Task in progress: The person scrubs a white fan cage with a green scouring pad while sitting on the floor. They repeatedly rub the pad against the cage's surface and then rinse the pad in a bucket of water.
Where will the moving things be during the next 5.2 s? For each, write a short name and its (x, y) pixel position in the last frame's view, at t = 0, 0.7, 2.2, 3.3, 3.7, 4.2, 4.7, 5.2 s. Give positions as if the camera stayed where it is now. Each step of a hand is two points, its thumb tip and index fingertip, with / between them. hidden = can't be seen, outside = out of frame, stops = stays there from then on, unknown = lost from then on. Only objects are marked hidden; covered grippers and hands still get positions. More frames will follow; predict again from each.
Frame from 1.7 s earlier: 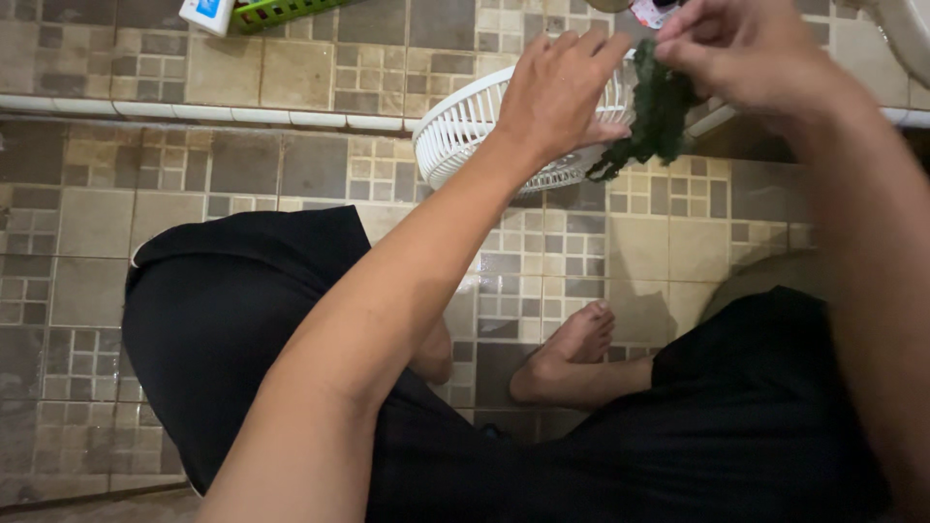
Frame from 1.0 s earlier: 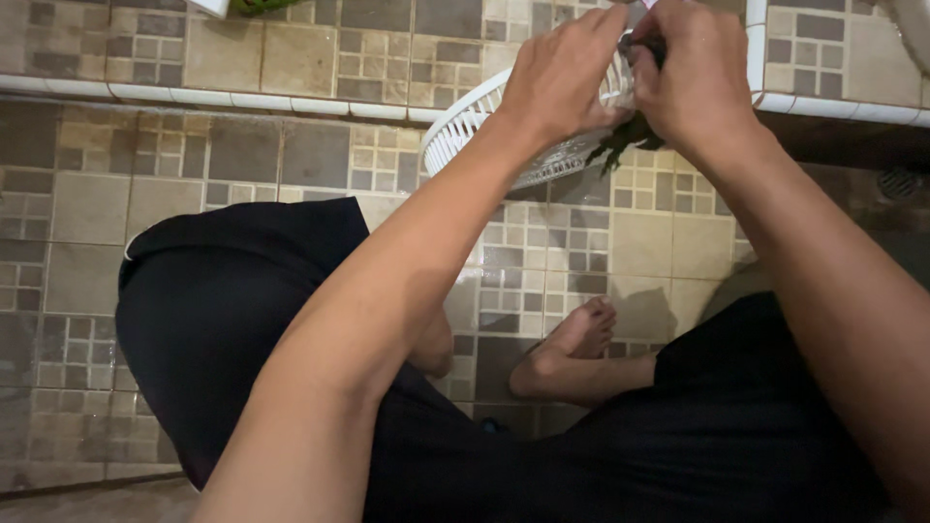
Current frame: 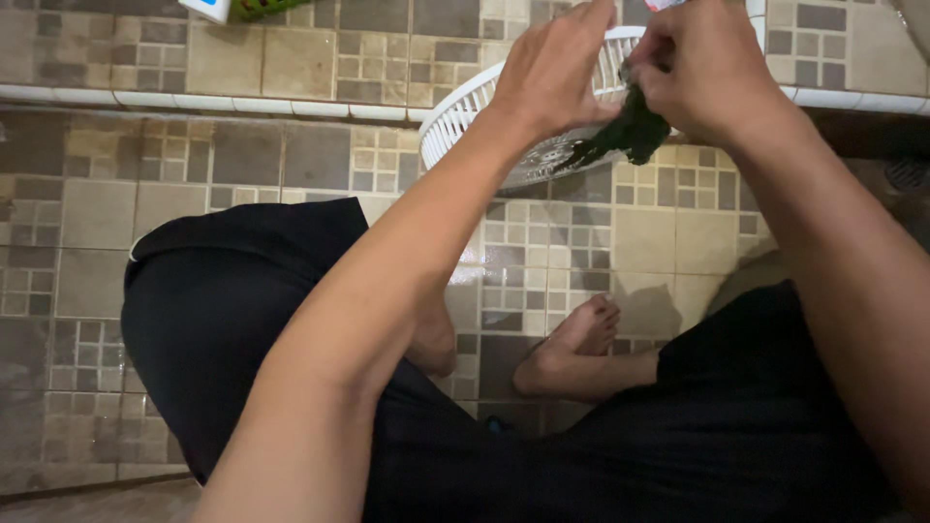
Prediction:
white fan cage: (535, 113) (538, 113) (517, 107) (513, 117) (511, 110) stops
green scouring pad: (635, 126) (642, 124) (638, 104) (634, 121) (617, 122) (633, 112) (617, 111) (614, 114)
left hand: (614, 106)/(604, 14) (621, 107)/(610, 11) (614, 100)/(607, 22) (604, 114)/(584, 36) (596, 101)/(571, 32) (605, 105)/(581, 26) (597, 91)/(570, 13) (602, 88)/(575, 11)
right hand: (640, 67)/(647, 62) (642, 71)/(649, 64) (636, 46)/(644, 37) (622, 55)/(634, 47) (617, 69)/(622, 50) (623, 52)/(633, 38) (612, 73)/(615, 31) (624, 70)/(627, 54)

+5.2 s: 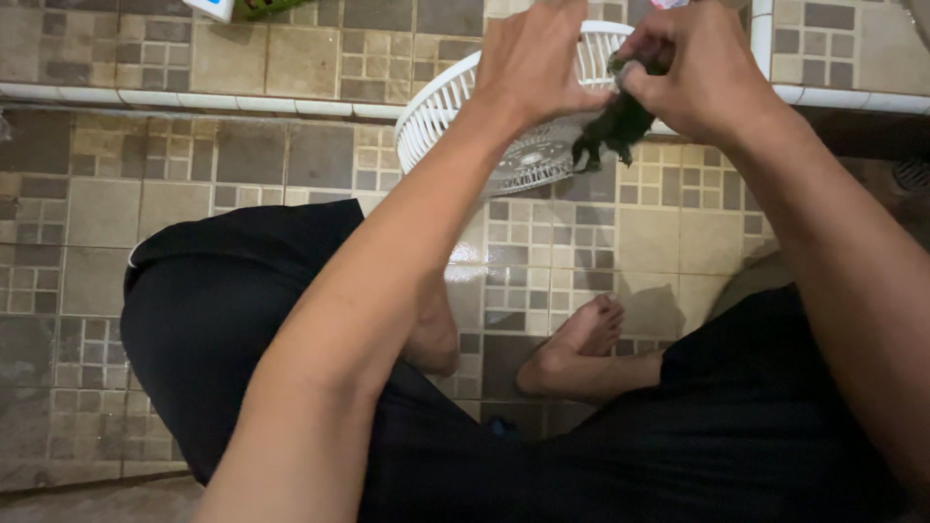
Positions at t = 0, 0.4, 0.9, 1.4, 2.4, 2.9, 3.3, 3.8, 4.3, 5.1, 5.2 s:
green scouring pad: (620, 116) (643, 122) (645, 122) (641, 112) (650, 123) (639, 127) (643, 126) (646, 131) (650, 116) (636, 122) (635, 128)
left hand: (608, 90)/(581, 12) (615, 108)/(598, 22) (625, 95)/(606, 15) (619, 101)/(606, 21) (623, 119)/(606, 23) (618, 103)/(607, 13) (617, 105)/(606, 17) (619, 110)/(610, 14) (617, 96)/(595, 12) (621, 109)/(602, 26) (621, 110)/(602, 31)
right hand: (631, 72)/(634, 55) (638, 55)/(644, 39) (654, 58)/(657, 49) (632, 48)/(645, 31) (634, 57)/(645, 42) (639, 73)/(646, 58) (636, 66)/(638, 51) (635, 54)/(646, 43) (663, 52)/(669, 42) (632, 54)/(637, 43) (626, 60)/(630, 48)

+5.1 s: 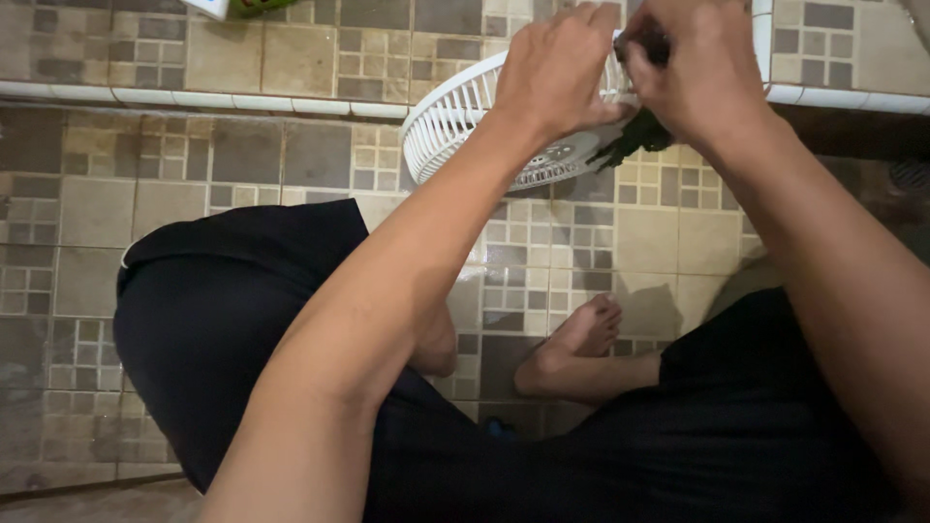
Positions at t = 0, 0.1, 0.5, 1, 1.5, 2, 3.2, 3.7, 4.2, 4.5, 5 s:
white fan cage: (520, 115) (521, 114) (524, 118) (531, 111) (532, 109) (523, 111) (525, 120) (524, 112) (526, 117) (529, 120) (547, 107)
green scouring pad: (638, 122) (637, 128) (647, 131) (648, 126) (673, 97) (646, 112) (647, 128) (627, 125) (630, 125) (643, 138) (661, 122)
right hand: (635, 53)/(640, 43) (629, 60)/(633, 48) (634, 60)/(643, 47) (657, 71)/(659, 60) (678, 32)/(685, 22) (641, 38)/(649, 30) (629, 54)/(643, 39) (631, 70)/(630, 50) (633, 76)/(631, 54) (636, 64)/(641, 44) (653, 74)/(656, 55)

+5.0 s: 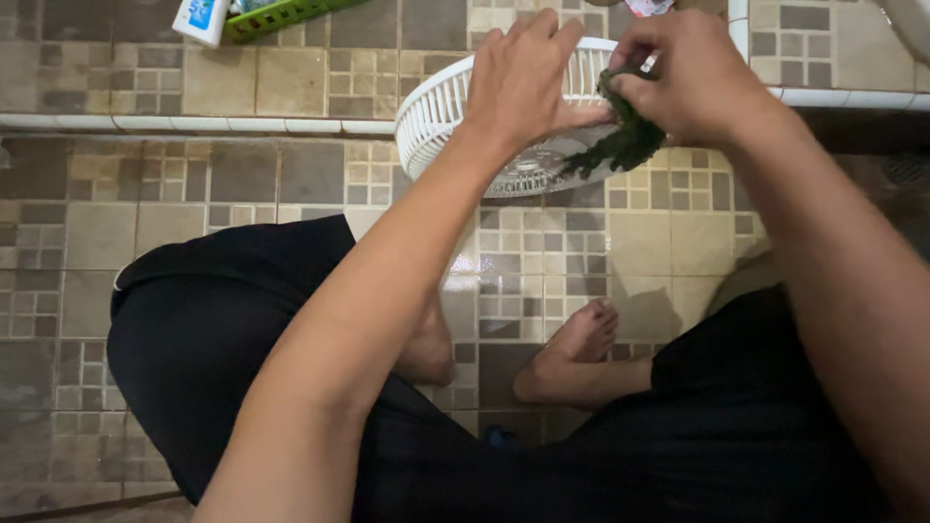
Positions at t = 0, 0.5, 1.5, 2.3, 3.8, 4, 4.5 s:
white fan cage: (519, 118) (508, 132) (491, 143) (500, 139) stops
green scouring pad: (629, 128) (641, 115) (610, 143) (626, 148) (620, 125) (614, 132) (611, 141)
left hand: (601, 114)/(575, 28) (601, 122)/(582, 40) (593, 128)/(560, 54) (599, 130)/(568, 51) stops
right hand: (619, 82)/(620, 64) (630, 44)/(642, 32) (604, 88)/(603, 77) (618, 97)/(617, 81) (604, 62)/(612, 44) (604, 78)/(603, 61) (603, 69)/(606, 52)

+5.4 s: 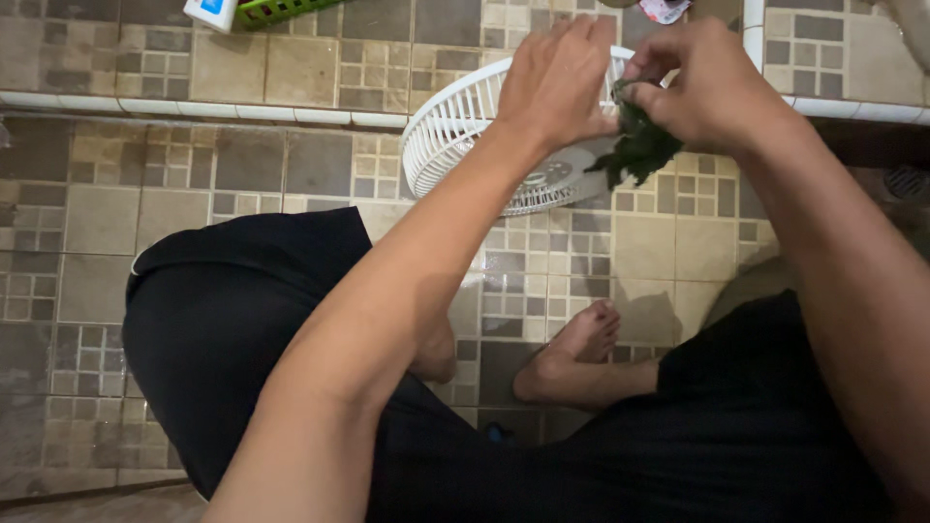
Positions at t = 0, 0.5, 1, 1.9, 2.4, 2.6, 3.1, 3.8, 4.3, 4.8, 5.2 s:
white fan cage: (520, 132) (531, 139) (543, 132) (529, 134) stops
green scouring pad: (639, 142) (652, 136) (681, 120) (644, 146) (657, 145) (654, 144) (660, 134) (656, 116) (652, 144) stops
left hand: (618, 118)/(602, 38) (620, 131)/(608, 46) (626, 135)/(606, 42) (622, 135)/(603, 49) (625, 136)/(608, 47) (625, 134)/(600, 42) stops
right hand: (637, 90)/(638, 78) (641, 67)/(655, 53) (680, 51)/(688, 42) (652, 71)/(661, 53) (650, 74)/(660, 59) (645, 74)/(654, 63) (644, 66)/(654, 49) (655, 53)/(663, 38) (642, 91)/(642, 78) (645, 86)/(650, 68) (637, 63)/(644, 50)

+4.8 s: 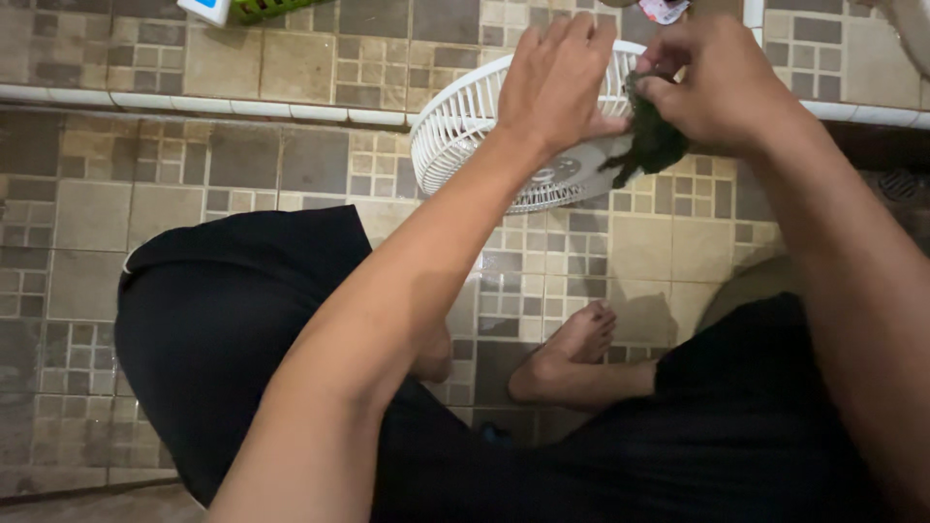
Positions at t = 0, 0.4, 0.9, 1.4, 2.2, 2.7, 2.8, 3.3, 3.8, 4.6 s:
white fan cage: (530, 129) (526, 128) (526, 126) (522, 129) (523, 128) (541, 121) (543, 117) stops
green scouring pad: (651, 137) (648, 137) (641, 130) (628, 137) (636, 141) (664, 139) (656, 134) (673, 118) (671, 135) (672, 134)
left hand: (621, 128)/(605, 35) (620, 126)/(603, 32) (619, 123)/(601, 33) (602, 119)/(590, 36) (604, 114)/(595, 37) (619, 130)/(583, 16) (618, 121)/(578, 12) (620, 125)/(588, 16) (627, 135)/(594, 30) (626, 134)/(604, 41)
right hand: (645, 84)/(650, 66) (637, 60)/(644, 47) (636, 52)/(646, 32) (626, 89)/(627, 70) (625, 87)/(627, 70) (658, 64)/(666, 48) (659, 72)/(667, 56) (680, 41)/(687, 32) (670, 81)/(675, 63) (669, 72)/(675, 56)

